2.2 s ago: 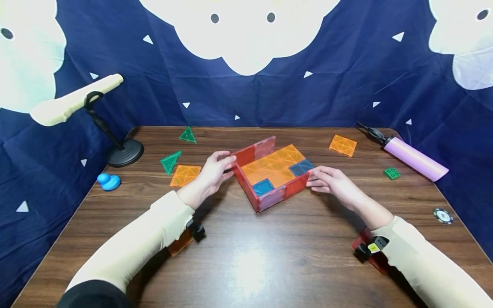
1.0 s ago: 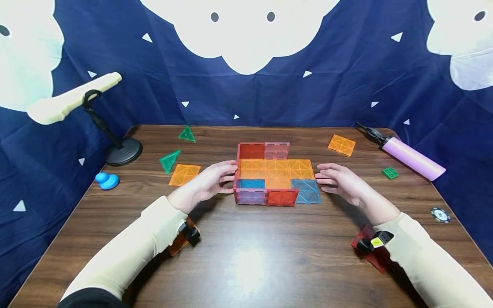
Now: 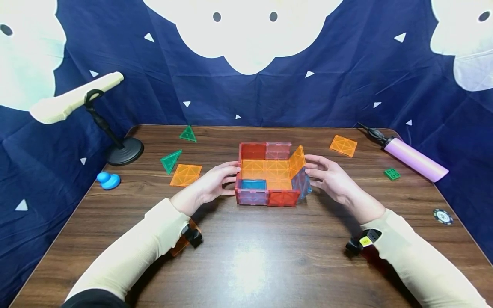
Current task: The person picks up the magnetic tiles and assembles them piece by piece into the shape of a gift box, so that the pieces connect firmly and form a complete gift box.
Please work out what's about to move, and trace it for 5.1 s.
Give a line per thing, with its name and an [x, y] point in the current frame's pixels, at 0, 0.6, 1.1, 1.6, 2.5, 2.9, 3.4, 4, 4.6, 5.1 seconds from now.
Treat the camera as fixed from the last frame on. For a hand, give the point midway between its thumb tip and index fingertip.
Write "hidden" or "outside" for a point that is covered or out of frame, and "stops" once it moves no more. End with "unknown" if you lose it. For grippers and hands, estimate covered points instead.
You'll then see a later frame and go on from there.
orange square magnetic tile: [344, 145] [344, 145] [343, 144] [330, 158] [327, 158] [314, 144] [273, 146] [252, 152] stops
right hand: [300, 163] [303, 155] [328, 153] [317, 169] [318, 160] [305, 145] [263, 150] [241, 156] [242, 156] [250, 150]

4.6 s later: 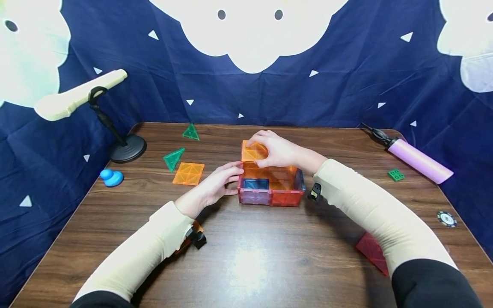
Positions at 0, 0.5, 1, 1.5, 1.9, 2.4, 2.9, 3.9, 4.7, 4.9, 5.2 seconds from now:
red square magnetic tile: [374, 252] [374, 252] [374, 252] [376, 246] [345, 213] [340, 209] [332, 183] [285, 153] stops
left hand: [235, 167] [236, 156] [240, 150] [240, 150] [239, 150] [241, 150] [239, 149] [238, 149] [207, 159] [192, 164] [188, 169]
right hand: [245, 155] [253, 150] [323, 186] [347, 214] [330, 191] [329, 210] [321, 183] [274, 155] [282, 149] stops

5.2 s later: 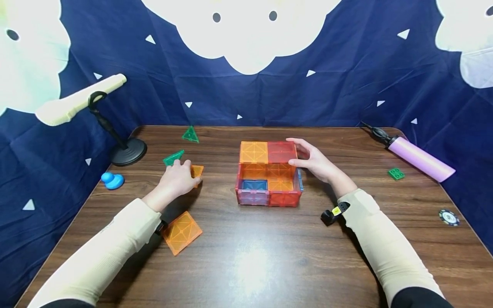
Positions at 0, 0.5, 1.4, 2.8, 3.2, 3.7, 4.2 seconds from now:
orange square magnetic tile: [190, 175] [199, 170] [248, 176] stops
orange square magnetic tile: [181, 233] [181, 233] [181, 233] [181, 233] [179, 232] [197, 217] [200, 215]
left hand: [187, 171] [195, 169] [245, 182] [225, 188] [194, 216] [202, 208] [199, 216]

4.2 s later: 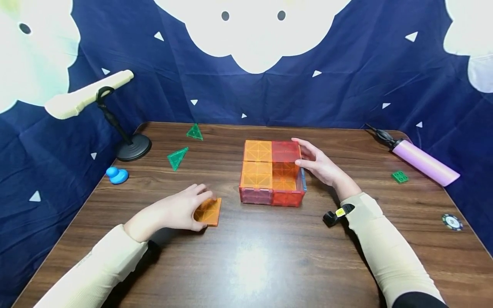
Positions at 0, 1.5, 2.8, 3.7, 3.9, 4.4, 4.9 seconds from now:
orange square magnetic tile: [258, 151] [258, 151] [258, 152] [288, 158] [288, 157] [289, 158] [296, 153]
red square magnetic tile: [287, 151] [287, 151] [286, 152] [264, 147] [261, 150] [261, 151] [267, 152]
orange square magnetic tile: [257, 175] [257, 175] [257, 176] [275, 180] [281, 181] [284, 182] [297, 178]
orange square magnetic tile: [205, 211] [294, 176] [288, 176] [249, 166] [251, 171] [253, 173] [265, 175]
left hand: [202, 213] [293, 180] [241, 147] [227, 169] [230, 172] [236, 171] [237, 170]
right hand: [287, 150] [289, 147] [293, 173] [302, 160] [303, 155] [295, 182] [301, 176]

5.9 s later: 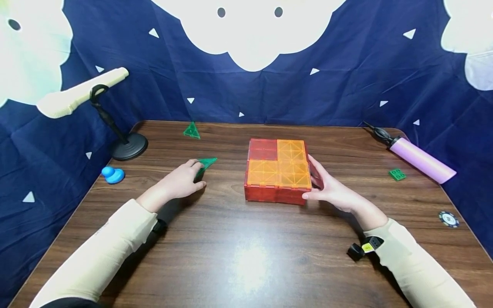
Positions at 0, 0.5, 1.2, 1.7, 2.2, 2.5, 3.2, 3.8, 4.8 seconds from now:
green right-triangle magnetic tile: [203, 163] [204, 163] [217, 150] [264, 152] [266, 154] stops
green equilateral triangle magnetic tile: [192, 131] [192, 131] [192, 131] [192, 131] [192, 131] [192, 131] [193, 130] [214, 148] [219, 150]
left hand: [197, 172] [191, 164] [204, 151] [250, 150] [254, 152] [254, 152] [195, 136] [207, 157] [205, 147]

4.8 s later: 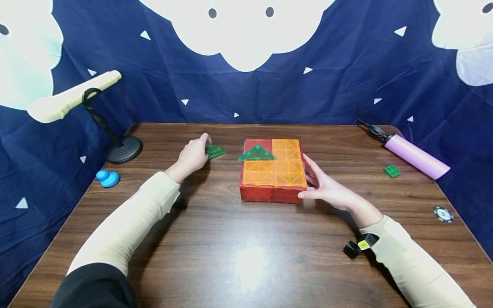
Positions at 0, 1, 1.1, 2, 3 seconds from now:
green equilateral triangle magnetic tile: [214, 151] [288, 146] [289, 150] [286, 151] [295, 152]
left hand: [200, 148] [275, 143] [276, 146] [272, 150] [281, 150]

